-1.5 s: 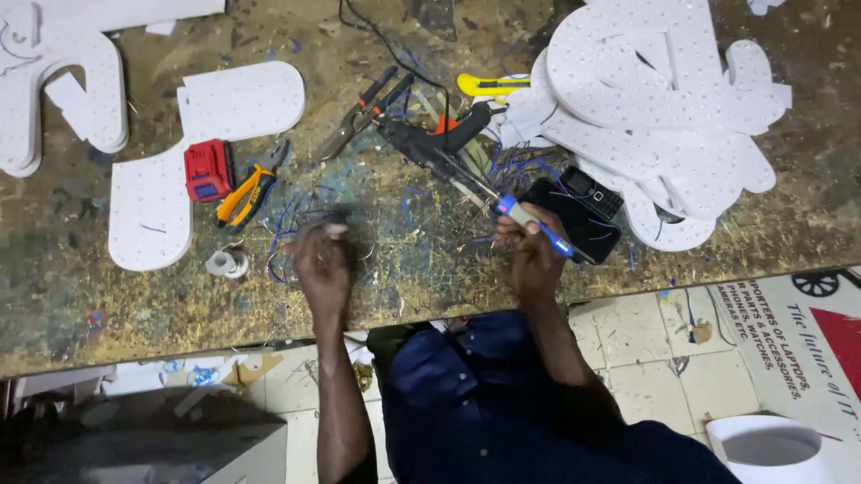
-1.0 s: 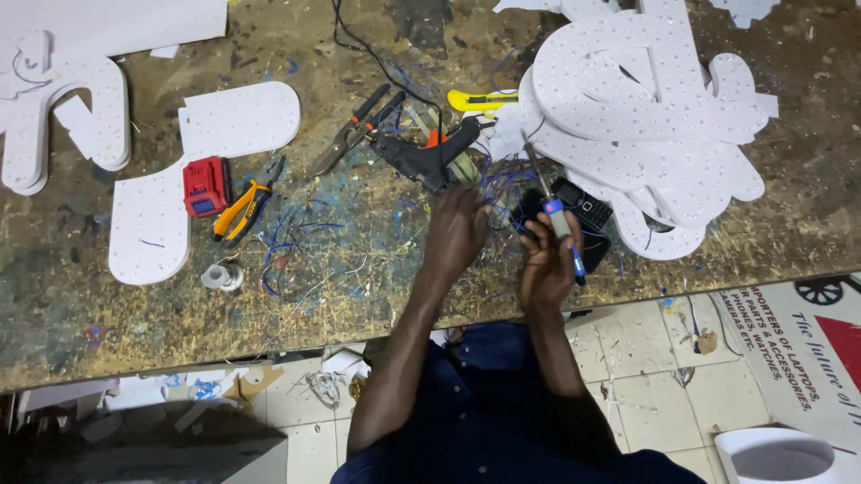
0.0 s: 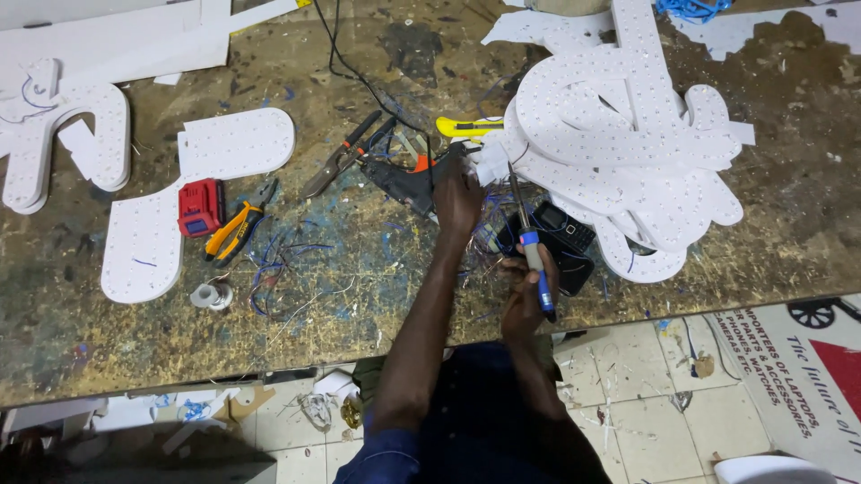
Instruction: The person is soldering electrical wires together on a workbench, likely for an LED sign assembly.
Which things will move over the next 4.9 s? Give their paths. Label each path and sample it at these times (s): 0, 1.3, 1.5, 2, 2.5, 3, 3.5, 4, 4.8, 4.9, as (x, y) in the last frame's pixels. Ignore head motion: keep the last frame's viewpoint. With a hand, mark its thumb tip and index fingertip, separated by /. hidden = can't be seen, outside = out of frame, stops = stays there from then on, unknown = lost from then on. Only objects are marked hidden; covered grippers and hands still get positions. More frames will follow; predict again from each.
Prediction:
blue and grey soldering iron: (529, 238) (516, 245) (490, 249) (393, 279) (408, 279) (419, 274) (417, 275) (415, 289) (404, 294) (404, 295)
short blue wire piece: hidden hidden hidden hidden (338, 289) (329, 286) (314, 281) (307, 283) (317, 281) (316, 282)
left hand: (470, 174)/(471, 166) (311, 170)/(311, 165) (281, 244)/(281, 243) (310, 277)/(312, 282) (347, 291)/(342, 280) (330, 274)/(331, 273) (319, 289)/(316, 282) (306, 287)/(310, 283) stops
right hand: (538, 274)/(544, 246) (526, 279)/(531, 250) (508, 282)/(507, 254) (418, 295)/(411, 275) (434, 289)/(426, 275) (444, 287)/(436, 271) (444, 287)/(435, 272) (447, 296)/(435, 282) (438, 302)/(424, 298) (436, 301)/(424, 299)

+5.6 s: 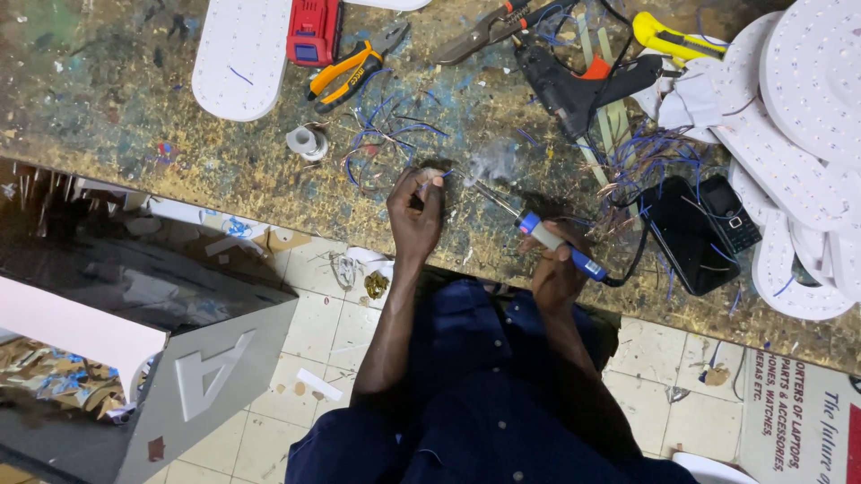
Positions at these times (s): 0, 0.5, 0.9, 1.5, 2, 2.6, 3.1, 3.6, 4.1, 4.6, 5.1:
blue and grey soldering iron: (529, 223) (529, 223) (530, 222) (544, 211) (548, 211) (557, 210) (612, 210) (692, 209) (689, 206) (691, 207) (655, 201)
short blue wire piece: (445, 175) (445, 173) (445, 174) (430, 173) (422, 120) (437, 128) hidden hidden hidden hidden hidden
left hand: (437, 177)/(444, 174) (435, 176)/(443, 175) (437, 178)/(444, 176) (427, 173)/(435, 166) (437, 121)/(436, 120) (444, 130)/(443, 120) (481, 117)/(476, 110) (673, 154)/(667, 128) (654, 141)/(647, 115) (658, 111)/(659, 96) (508, 99)/(511, 82)
right hand: (565, 248)/(552, 237) (564, 248)/(551, 236) (566, 245)/(552, 230) (590, 235)/(564, 214) (593, 234)/(569, 211) (600, 234)/(576, 211) (645, 244)/(630, 212) (692, 260)/(707, 220) (698, 256)/(705, 218) (701, 254)/(708, 219) (672, 248)/(679, 211)

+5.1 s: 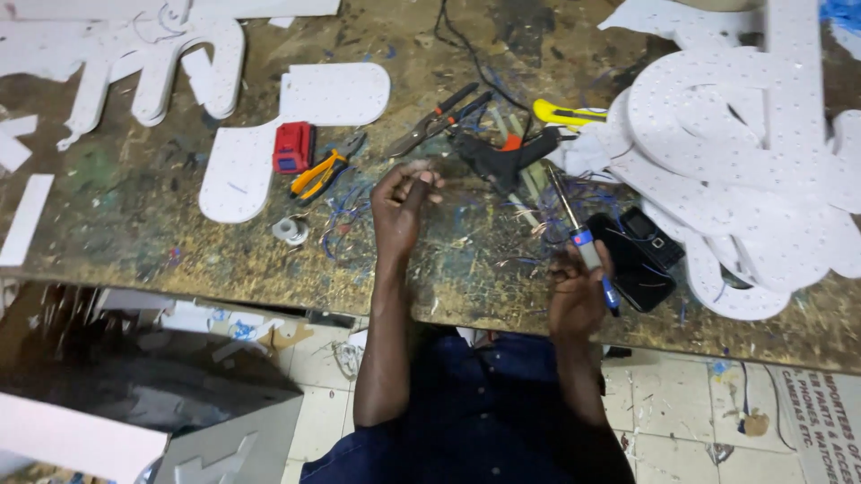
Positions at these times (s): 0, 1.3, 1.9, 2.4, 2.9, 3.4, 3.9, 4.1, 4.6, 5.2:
blue and grey soldering iron: (581, 237) (476, 270) (472, 267) (477, 270) (478, 267) (489, 263) (544, 241) (575, 240) (577, 238) (561, 240)
short thin wire piece: (433, 180) (394, 236) (396, 236) (397, 237) (398, 237) (363, 202) hidden hidden hidden hidden
left hand: (426, 173)/(429, 162) (390, 237)/(391, 231) (393, 239)/(394, 234) (393, 239)/(394, 236) (395, 240)/(396, 235) (358, 202)/(355, 203) (457, 207)/(451, 205) (519, 214)/(513, 207) (529, 206)/(530, 197) (435, 244)/(435, 235)
right hand: (604, 273)/(604, 243) (502, 284)/(497, 267) (500, 284)/(488, 270) (500, 284)/(492, 267) (504, 280)/(492, 267) (520, 277)/(505, 260) (553, 277)/(561, 248) (575, 277)/(591, 250) (576, 276)/(592, 249) (564, 278)/(576, 250)

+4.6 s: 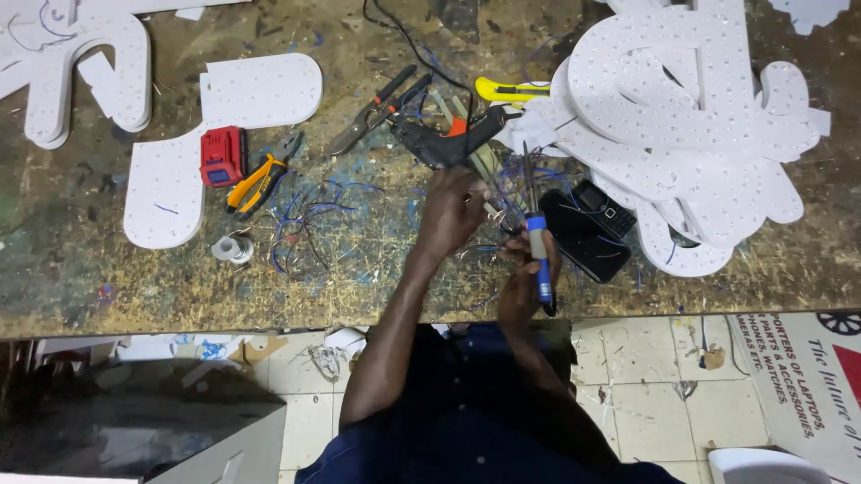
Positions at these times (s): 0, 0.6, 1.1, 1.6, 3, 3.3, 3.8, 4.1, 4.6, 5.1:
blue and grey soldering iron: (535, 223) (520, 227) (507, 229) (482, 240) (434, 284) (434, 284) (463, 281) (472, 277) (447, 275) (437, 274)
short dark wire piece: hidden (401, 243) (343, 239) (264, 234) (346, 282) stops
left hand: (484, 194)/(484, 185) (391, 250)/(390, 239) (433, 229)/(432, 224) (260, 241)/(254, 235) (343, 286)/(342, 293) (341, 285)/(341, 292) (341, 283)/(338, 293) (341, 278)/(338, 291) (342, 282)/(342, 284) (340, 281)/(342, 282)
right hand: (538, 263)/(551, 233) (527, 267)/(535, 236) (516, 269)/(521, 236) (503, 277)/(499, 247) (466, 287)/(455, 282) (466, 285)/(454, 281) (500, 289)/(498, 288) (516, 279)/(525, 280) (470, 278)/(472, 272) (472, 276)/(458, 270)

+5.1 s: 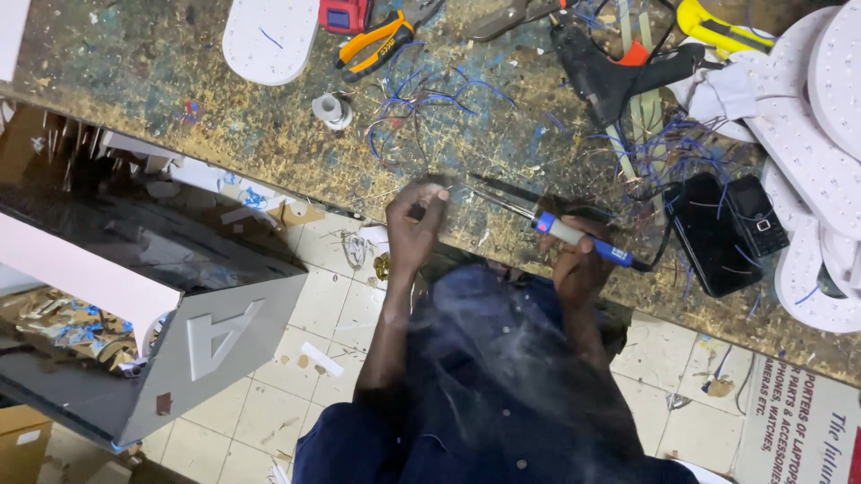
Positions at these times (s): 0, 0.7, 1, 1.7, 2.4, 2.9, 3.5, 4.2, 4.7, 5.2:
blue and grey soldering iron: (545, 222) (595, 200) (642, 201) (647, 205) (569, 216) (547, 225) stops
short blue wire piece: hidden hidden hidden hidden (430, 179) (447, 189) stops
left hand: (443, 192)/(444, 193) (469, 98)/(475, 83) (540, 185)/(554, 175) (553, 180)/(555, 180) (428, 183)/(433, 179) (440, 189)/(439, 193) (443, 190)/(447, 186) stops
right hand: (585, 238)/(570, 226) (626, 231)/(610, 205) (680, 241)/(664, 207) (685, 242)/(669, 207) (616, 240)/(602, 222) (584, 248)/(570, 241) (581, 250)/(565, 230) (571, 246)/(565, 236) (574, 250)/(562, 239) (580, 255)/(564, 243)

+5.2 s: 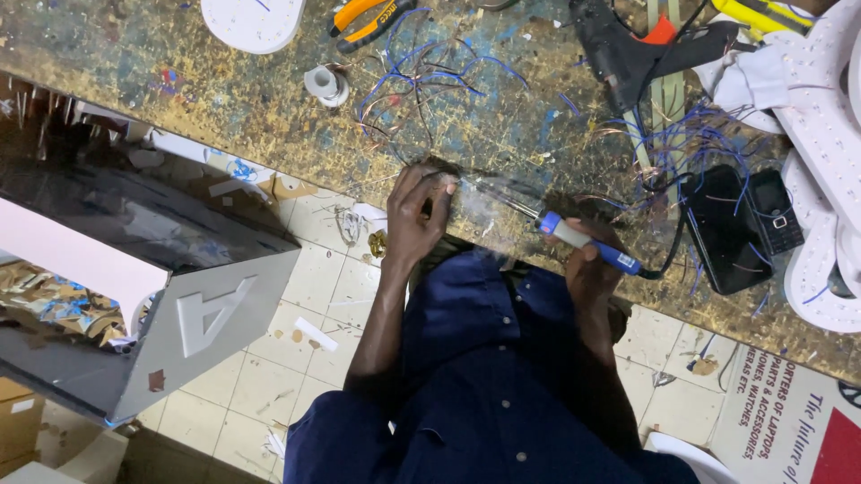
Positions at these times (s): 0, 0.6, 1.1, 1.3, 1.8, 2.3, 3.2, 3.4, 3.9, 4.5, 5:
blue and grey soldering iron: (550, 222) (549, 219) (560, 210) (569, 209) (589, 202) (662, 199) (698, 205) (694, 205) (695, 205) (669, 205) (574, 203)
short blue wire piece: (453, 181) (453, 179) (451, 178) (449, 175) (473, 75) hidden hidden hidden hidden hidden hidden
short blue wire piece: hidden hidden hidden hidden hidden hidden hidden (603, 184) (559, 167) (489, 141) (461, 172)
left hand: (449, 182)/(451, 180) (448, 180)/(448, 179) (448, 178)/(450, 174) (445, 174)/(446, 169) (479, 81)/(470, 57) (469, 151)/(467, 137) (541, 203)/(541, 196) (534, 190)/(531, 183) (583, 187)/(580, 174) (476, 148)/(484, 138) (456, 176)/(452, 182)
right hand: (591, 254)/(575, 240) (593, 237)/(598, 238) (593, 249)/(587, 216) (612, 230)/(602, 220) (636, 230)/(615, 203) (702, 222)/(690, 197) (735, 239)/(722, 206) (731, 240)/(716, 207) (734, 241)/(720, 207) (713, 237)/(697, 207) (619, 222)/(604, 209)

